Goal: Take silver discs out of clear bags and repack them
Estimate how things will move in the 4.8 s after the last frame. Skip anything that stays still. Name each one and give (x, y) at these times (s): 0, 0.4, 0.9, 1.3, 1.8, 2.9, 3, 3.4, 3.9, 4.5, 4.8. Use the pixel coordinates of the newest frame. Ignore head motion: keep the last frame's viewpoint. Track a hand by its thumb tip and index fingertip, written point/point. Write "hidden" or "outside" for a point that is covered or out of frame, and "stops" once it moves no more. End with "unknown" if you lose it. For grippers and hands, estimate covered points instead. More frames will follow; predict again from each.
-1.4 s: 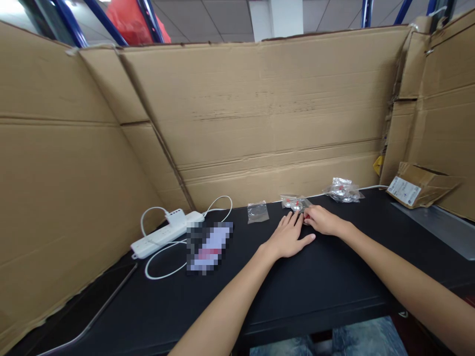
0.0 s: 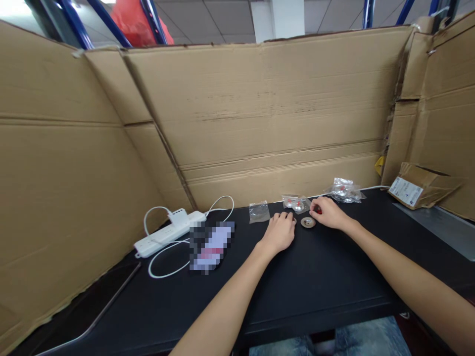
silver disc: (294, 221) (287, 217) (283, 216) (282, 213) (280, 209) (287, 212) (288, 212) (287, 212) (290, 213) (294, 214) (295, 214)
silver disc: (308, 222) (307, 220) (307, 213) (307, 216) (306, 215) (309, 209) (309, 209) (307, 210) (305, 208) (302, 215) (302, 215)
left hand: (295, 221)/(295, 219) (289, 219)/(290, 221) (285, 213)/(288, 216) (288, 215)/(288, 214) (283, 212)/(285, 210) (285, 212)/(287, 210) (285, 212)/(286, 210) (291, 213)/(286, 209) (294, 212)/(292, 211) (301, 215)/(298, 212) (303, 216)/(296, 212)
right hand: (311, 212)/(312, 212) (306, 218)/(308, 218) (300, 213)/(305, 217) (303, 215)/(306, 221) (305, 216)/(304, 214) (307, 209)/(310, 207) (306, 209)/(311, 207) (304, 212)/(310, 207) (302, 210)/(311, 207) (298, 212)/(307, 211) (298, 213)/(307, 212)

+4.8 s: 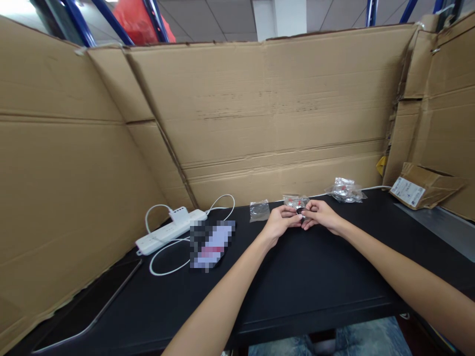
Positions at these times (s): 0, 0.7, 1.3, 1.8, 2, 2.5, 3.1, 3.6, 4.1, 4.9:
silver disc: (303, 215) (309, 219) stops
small red clip: hidden hidden (316, 210) (318, 209) (316, 203) (302, 206) (300, 208) (300, 209) (299, 206) (297, 207)
left hand: (304, 216)/(297, 211) (295, 206)/(294, 205) (296, 207)/(294, 204) (298, 208)/(296, 205) (295, 205)/(297, 203) (295, 205)/(299, 203) (297, 206)/(301, 203) (300, 210)/(298, 205) (297, 207)/(298, 207) (297, 207)/(294, 207)
right hand: (299, 212)/(308, 211) (309, 218)/(311, 216) (322, 212)/(320, 211) (319, 211)/(318, 213) (317, 202)/(313, 203) (300, 208)/(298, 205) (299, 211)/(296, 212) (300, 212)/(297, 213) (301, 209)/(299, 209) (294, 217)/(296, 199)

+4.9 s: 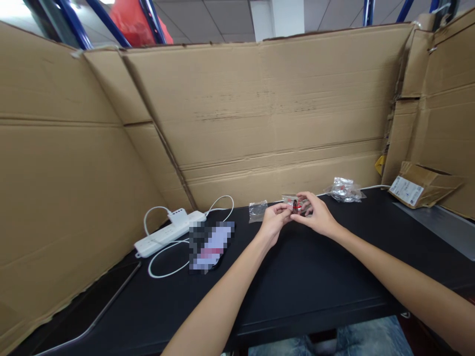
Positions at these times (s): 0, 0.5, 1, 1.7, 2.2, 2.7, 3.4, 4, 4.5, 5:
silver disc: (292, 208) (290, 211) (291, 211) (281, 216) (282, 216) (283, 217) hidden hidden hidden hidden
silver disc: (310, 220) (310, 220) (310, 220) (310, 220) (310, 220) (310, 220) (299, 213) (295, 214) stops
small red clip: (295, 208) (292, 210) (294, 211) (279, 213) (281, 213) hidden hidden hidden hidden hidden
small red clip: hidden hidden hidden hidden (315, 204) hidden hidden (302, 205) (300, 208) (298, 210)
left hand: (296, 207)/(293, 208) (291, 206)/(290, 209) (295, 203)/(299, 205) (281, 204)/(289, 209) (283, 203)/(288, 213) (287, 204)/(291, 212) (298, 202)/(295, 215) (289, 211)/(290, 219) stops
right hand: (293, 217)/(295, 199) (295, 216)/(295, 202) (295, 219)/(290, 203) (315, 209)/(319, 209) (316, 207)/(311, 205) (311, 217)/(314, 219) (298, 208)/(302, 211) (304, 206)/(299, 202) (302, 208)/(299, 211) (300, 209)/(293, 210)

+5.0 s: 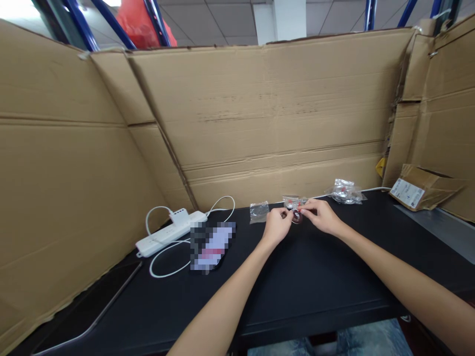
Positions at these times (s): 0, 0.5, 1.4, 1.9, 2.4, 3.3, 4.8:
right hand: (302, 211)/(295, 211) (302, 213)/(299, 215) (303, 218)/(299, 222) (301, 219)/(299, 223) (302, 217)/(299, 219) (303, 220)/(302, 225) (296, 216)/(297, 215)

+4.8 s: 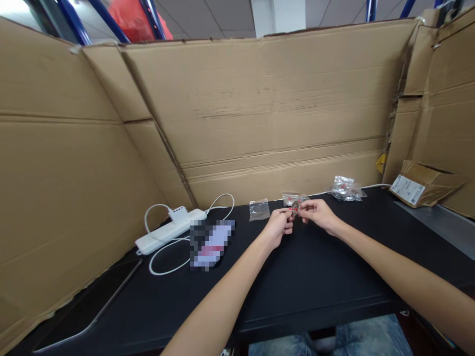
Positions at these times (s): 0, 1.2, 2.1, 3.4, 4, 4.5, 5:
silver disc: hidden hidden (287, 214) (288, 212) (293, 209) (294, 207) (296, 207)
left hand: (295, 212)/(294, 215) (298, 207)/(294, 213) (285, 198)/(297, 211) (286, 195)/(300, 206) (292, 206)/(297, 209) (291, 201)/(294, 202) (295, 201)/(298, 202)
right hand: (295, 213)/(296, 212) (299, 204)/(299, 208) (292, 224)/(291, 221) (288, 221)/(287, 206) (291, 217)/(289, 200) (294, 209)/(292, 199) (296, 210)/(296, 202)

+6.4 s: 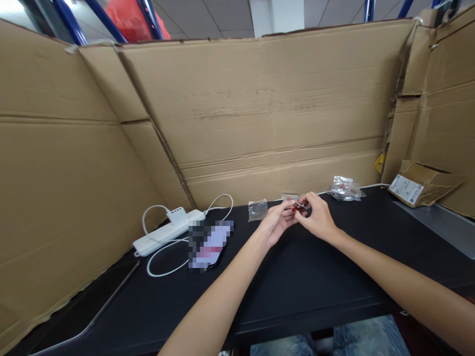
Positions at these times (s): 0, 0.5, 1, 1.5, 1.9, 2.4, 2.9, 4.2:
small clear plastic bag: (258, 210) (258, 210) (258, 210) (258, 210) (258, 210) (266, 211) (288, 211) (291, 212)
left hand: (296, 202)/(300, 203) (298, 201)/(301, 203) (292, 199)/(297, 200) (290, 200)/(294, 202) (282, 200)/(278, 200) (269, 217)/(264, 215) (289, 208)/(286, 207) (300, 213)/(301, 207)
right hand: (301, 211)/(300, 207) (302, 210)/(302, 209) (303, 208)/(301, 205) (300, 208)/(299, 208) (303, 207)/(303, 207) (304, 207)/(304, 207) (307, 203)/(307, 204) (297, 212)/(299, 214)

